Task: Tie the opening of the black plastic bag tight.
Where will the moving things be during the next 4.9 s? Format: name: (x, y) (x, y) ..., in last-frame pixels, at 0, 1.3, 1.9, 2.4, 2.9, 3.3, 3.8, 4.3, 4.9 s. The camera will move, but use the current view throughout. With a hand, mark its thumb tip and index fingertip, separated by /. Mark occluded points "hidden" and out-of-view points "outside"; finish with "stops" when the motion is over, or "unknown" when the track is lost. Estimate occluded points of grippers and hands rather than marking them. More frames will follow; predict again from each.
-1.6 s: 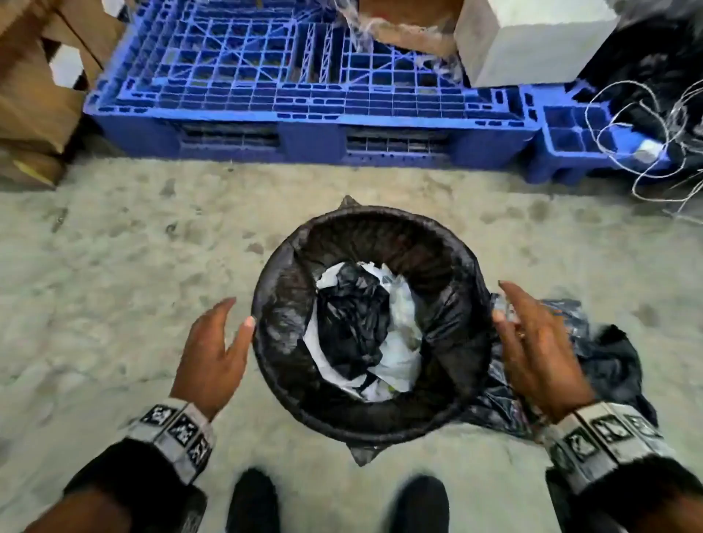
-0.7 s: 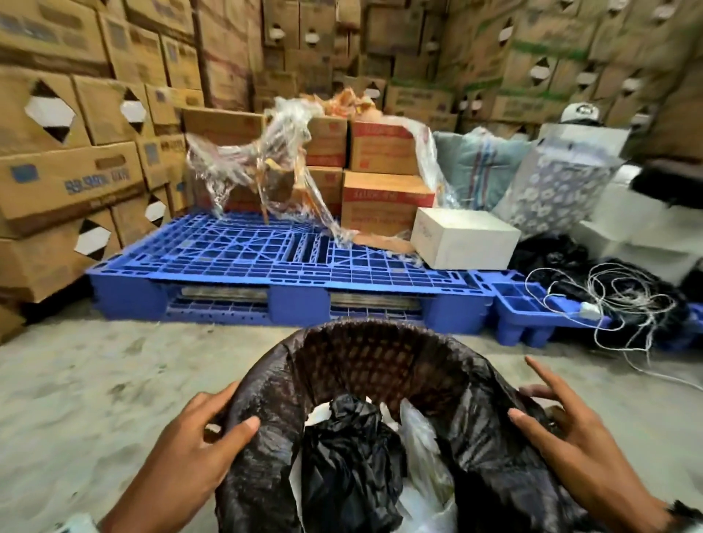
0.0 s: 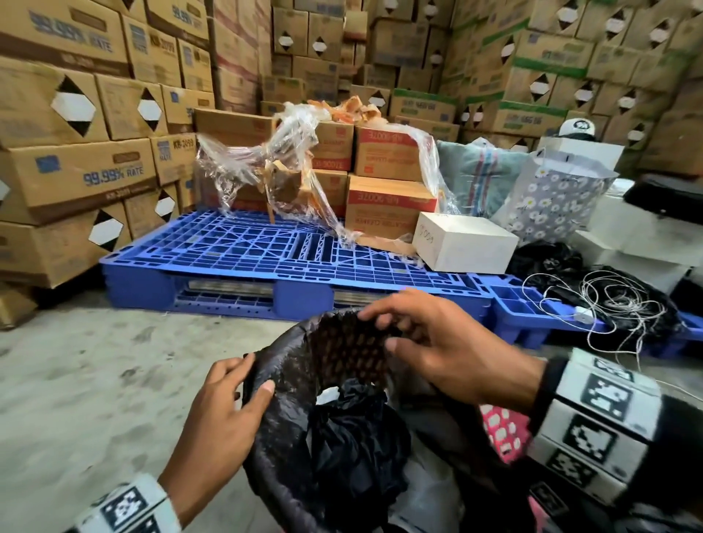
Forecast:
filled black plastic trash bag: (368, 440) (389, 399) (383, 415) (378, 407) (376, 394) (379, 391) (376, 384) (371, 390) (378, 395)
left hand: (271, 379)/(255, 346) (367, 256)/(376, 244) (350, 302)/(314, 298) (299, 300)/(296, 288) (349, 268)/(326, 301) (369, 266)/(366, 301) (379, 284)/(373, 307) (357, 297)/(338, 321) (376, 317)/(381, 316)
right hand: (385, 338)/(354, 318) (374, 316)/(367, 313) (436, 369)/(438, 362) (414, 319)/(433, 313) (380, 296)/(378, 298) (387, 282)/(380, 284) (382, 274)/(375, 261) (372, 319)/(376, 320) (372, 315)/(374, 324)

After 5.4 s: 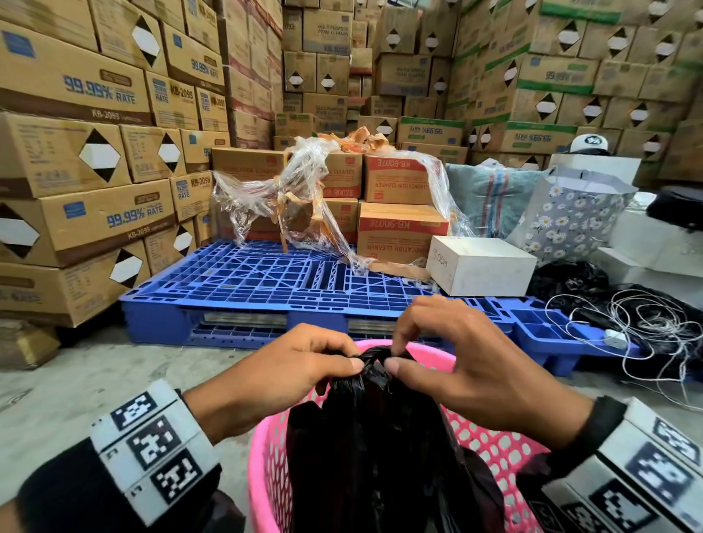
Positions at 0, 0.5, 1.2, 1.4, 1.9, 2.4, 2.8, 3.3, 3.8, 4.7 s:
filled black plastic trash bag: (384, 456) (390, 475) (400, 519) (401, 527) (405, 523) (398, 498) (394, 506) (396, 507) (398, 517) (394, 502)
left hand: (362, 367)/(364, 387) (344, 364)/(349, 363) (290, 395)/(288, 397) (298, 386)/(295, 397) (391, 393)/(392, 413) (380, 392)/(367, 420) (384, 421)/(362, 437) (390, 414)/(391, 422) (378, 421)/(380, 427) (368, 406)/(389, 395)
right hand: (383, 368)/(396, 360) (416, 402)/(417, 404) (551, 504)/(559, 523) (565, 512)/(582, 528) (413, 393)/(415, 405) (383, 406)/(371, 344) (385, 429)/(382, 426) (392, 418)/(389, 420) (400, 426)/(402, 425) (425, 416)/(423, 419)

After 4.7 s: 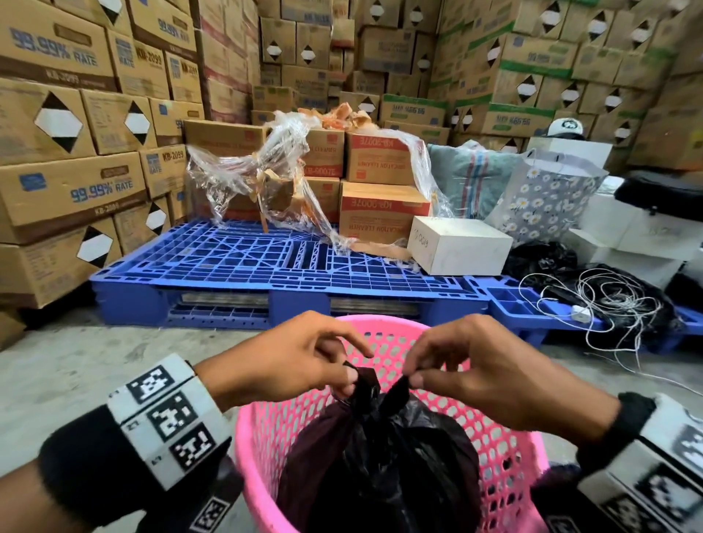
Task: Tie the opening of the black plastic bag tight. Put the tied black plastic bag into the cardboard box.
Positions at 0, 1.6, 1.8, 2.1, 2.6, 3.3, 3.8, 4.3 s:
filled black plastic trash bag: (379, 462) hidden hidden hidden hidden hidden hidden outside

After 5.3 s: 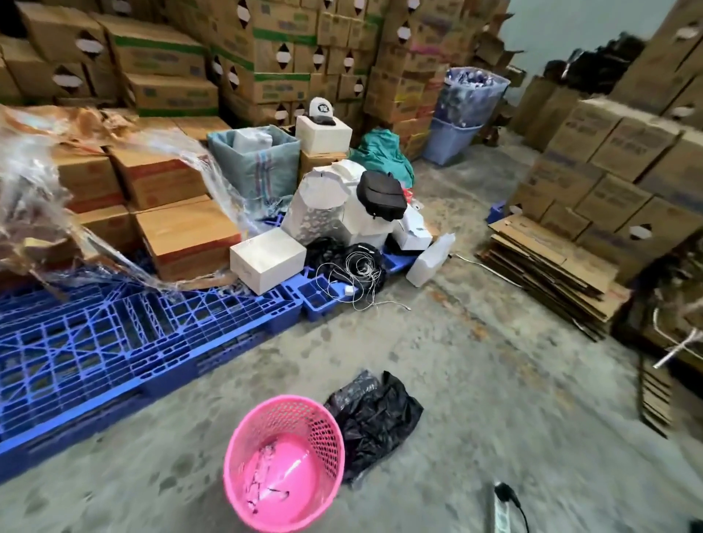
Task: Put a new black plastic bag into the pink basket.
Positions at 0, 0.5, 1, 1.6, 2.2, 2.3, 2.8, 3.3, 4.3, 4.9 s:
empty black plastic bag: (376, 421) (376, 421) (375, 427) (391, 388) (358, 426) (344, 430) (289, 436) (298, 444) (307, 464) (310, 476)

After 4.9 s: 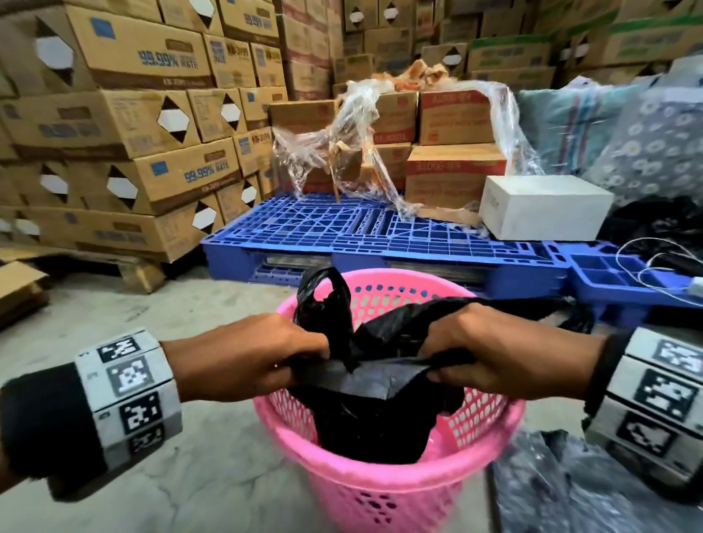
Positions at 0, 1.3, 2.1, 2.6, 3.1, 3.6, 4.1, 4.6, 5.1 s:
empty black plastic bag: (379, 385) (367, 431) (377, 415) (368, 418) (385, 397) (380, 394) (379, 389) (315, 404) (283, 401)
pink plastic basket: (387, 407) (387, 407) (387, 407) (387, 407) (387, 407) (387, 407) (387, 407) (326, 409) (310, 422)
left hand: (310, 368)/(319, 369) (246, 423)/(219, 433) (269, 449)/(263, 328) (228, 357)/(243, 337) (283, 366)/(287, 310) (268, 354)/(284, 305) (271, 329)/(264, 291) (262, 312)/(263, 282) (242, 510)/(242, 480)
right hand: (425, 375)/(433, 375) (496, 495)/(501, 456) (495, 467)/(502, 390) (509, 469)/(478, 376) (493, 382)/(476, 339) (477, 327)/(489, 323) (476, 328)/(470, 307) (428, 418)/(456, 405) (451, 394)/(429, 381)

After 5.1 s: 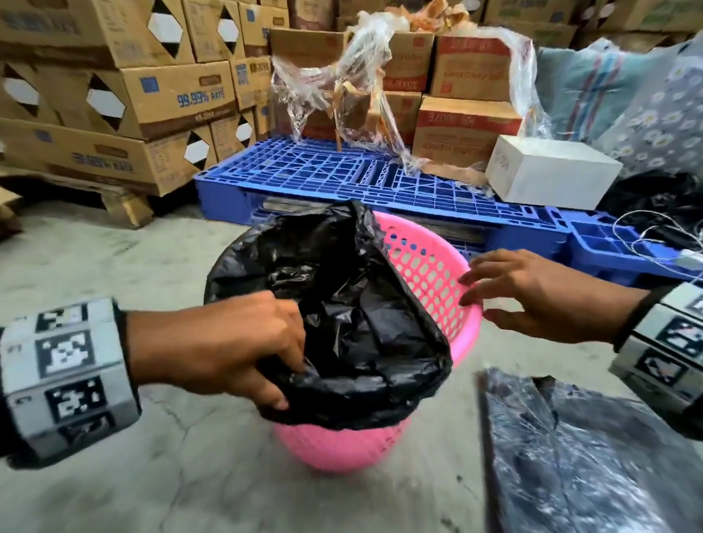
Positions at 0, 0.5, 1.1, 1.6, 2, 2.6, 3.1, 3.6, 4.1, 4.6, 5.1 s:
empty black plastic bag: (330, 319) (396, 283) (424, 303) (418, 324) (424, 320) (396, 317) (409, 320) (408, 323) (400, 323) (372, 309) (374, 325)
pink plastic basket: (343, 346) (404, 366) (407, 358) (406, 355) (408, 355) (377, 355) (389, 358) (391, 359) (378, 362) (356, 348) (368, 361)
left hand: (296, 414)/(289, 389) (344, 367)/(350, 329) (373, 400)/(357, 368) (326, 430)/(332, 437) (377, 424)/(366, 398) (285, 356)/(286, 347) (400, 424)/(382, 410) (407, 452)/(373, 439) (380, 441)/(350, 417) (293, 395)/(290, 375) (353, 451)/(343, 424)
right hand: (485, 325)/(463, 313) (429, 338)/(412, 318) (505, 414)/(523, 385) (524, 423)/(535, 418) (551, 393)/(559, 390) (517, 392)/(523, 395) (509, 433)/(509, 437) (515, 436)/(496, 427) (546, 412)/(536, 409) (507, 375)/(489, 366) (500, 369)/(485, 328)

